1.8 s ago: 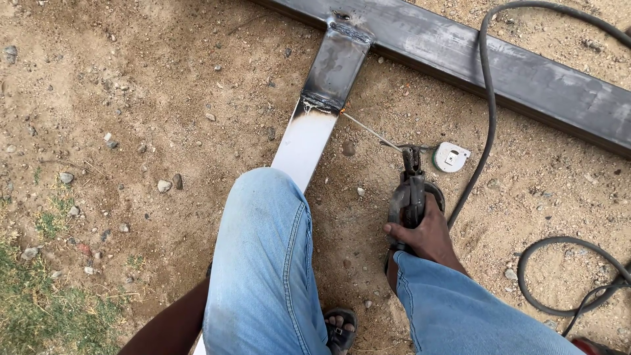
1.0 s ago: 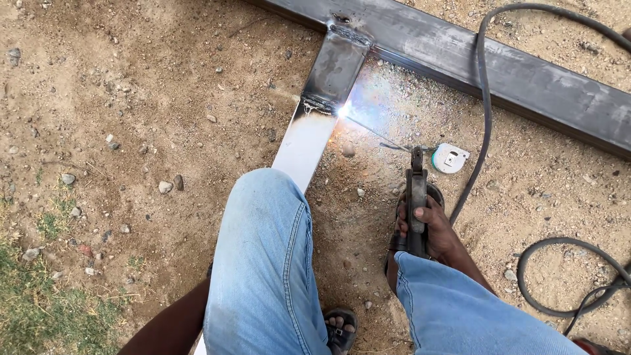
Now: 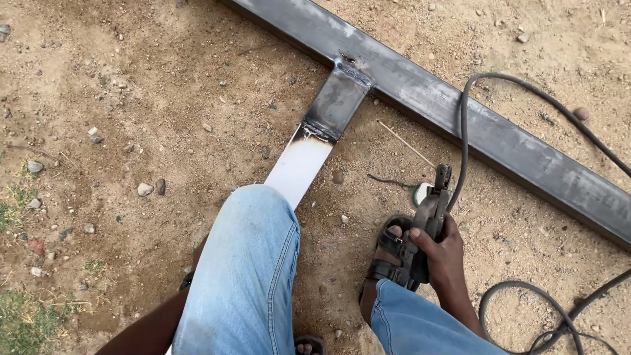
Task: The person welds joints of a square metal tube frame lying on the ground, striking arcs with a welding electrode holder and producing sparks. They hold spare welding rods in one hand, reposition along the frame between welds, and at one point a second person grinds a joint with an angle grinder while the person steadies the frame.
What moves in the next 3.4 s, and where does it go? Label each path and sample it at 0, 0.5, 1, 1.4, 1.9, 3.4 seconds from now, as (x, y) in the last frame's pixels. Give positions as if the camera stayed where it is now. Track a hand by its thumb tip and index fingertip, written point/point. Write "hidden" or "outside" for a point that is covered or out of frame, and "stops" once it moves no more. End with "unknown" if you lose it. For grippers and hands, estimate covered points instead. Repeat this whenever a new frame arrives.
black welding electrode holder with cable: (431, 217) (418, 180) (416, 168) (417, 168) stops
right hand: (414, 233)/(431, 212) (383, 202)/(422, 177) (380, 191)/(423, 166) (382, 192)/(424, 166) (384, 192)/(427, 165) (388, 191)/(427, 169)

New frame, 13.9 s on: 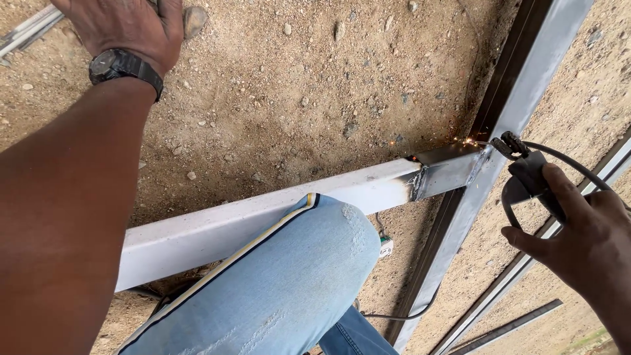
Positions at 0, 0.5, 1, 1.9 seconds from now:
right hand: (512, 236)/(549, 172) (511, 236)/(546, 170) (511, 228)/(552, 158) (513, 233)/(557, 174)

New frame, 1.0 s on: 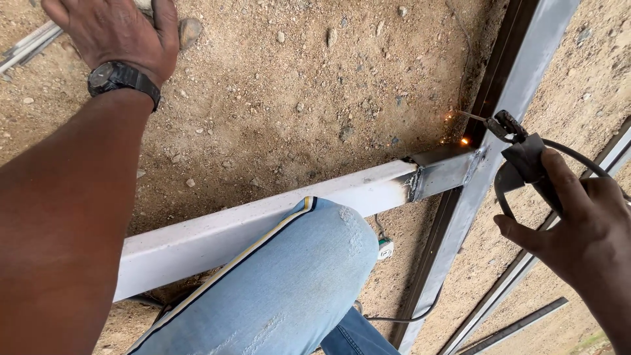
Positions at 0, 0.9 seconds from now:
right hand: (509, 225)/(546, 155) (510, 230)/(552, 170)

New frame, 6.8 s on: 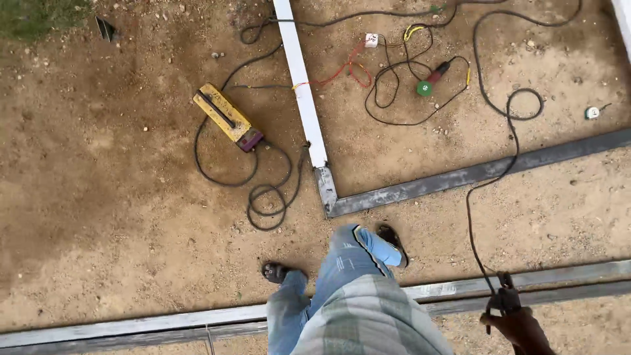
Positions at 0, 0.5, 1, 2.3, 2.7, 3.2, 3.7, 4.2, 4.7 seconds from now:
black welding electrode holder with cable: (507, 301) (363, 344) (303, 310) (319, 261) (300, 245) stops
bunch of spare welding rods: hidden hidden (138, 218) (272, 169) (278, 174) (263, 166) (249, 166) stops
right hand: (484, 319)/(510, 306) outside/(375, 353) (287, 323)/(312, 320) (312, 261)/(323, 271) (313, 224)/(328, 217) (313, 191)/(328, 180) (309, 177)/(323, 167) (304, 175)/(318, 166) (304, 176)/(318, 168)

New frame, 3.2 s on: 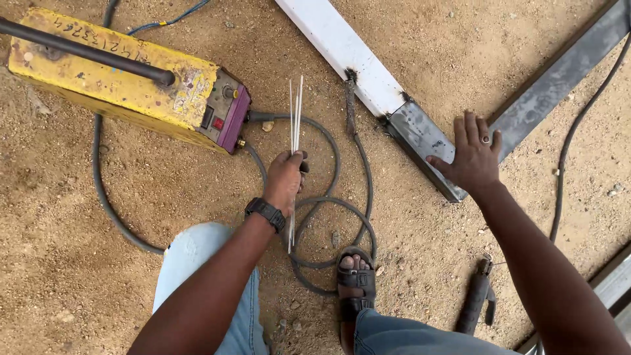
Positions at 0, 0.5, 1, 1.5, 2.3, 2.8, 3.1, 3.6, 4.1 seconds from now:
bunch of spare welding rods: (295, 163) (262, 179) (274, 177) (272, 180) (266, 181) (262, 184) (266, 186) (270, 189) (277, 181)
left hand: (301, 155)/(306, 159) (269, 171)/(273, 178) (282, 172)/(284, 182) (281, 175)/(282, 185) (276, 175)/(277, 186) (273, 179)/(275, 190) (278, 183)/(279, 191) stops
right hand: (428, 162)/(455, 119) (390, 143)/(405, 108) (384, 141)/(397, 110) (383, 143)/(397, 116) (394, 118)/(395, 111) (417, 86)/(415, 83) (403, 110)/(402, 106) (401, 100)/(399, 103) (530, 9)/outside

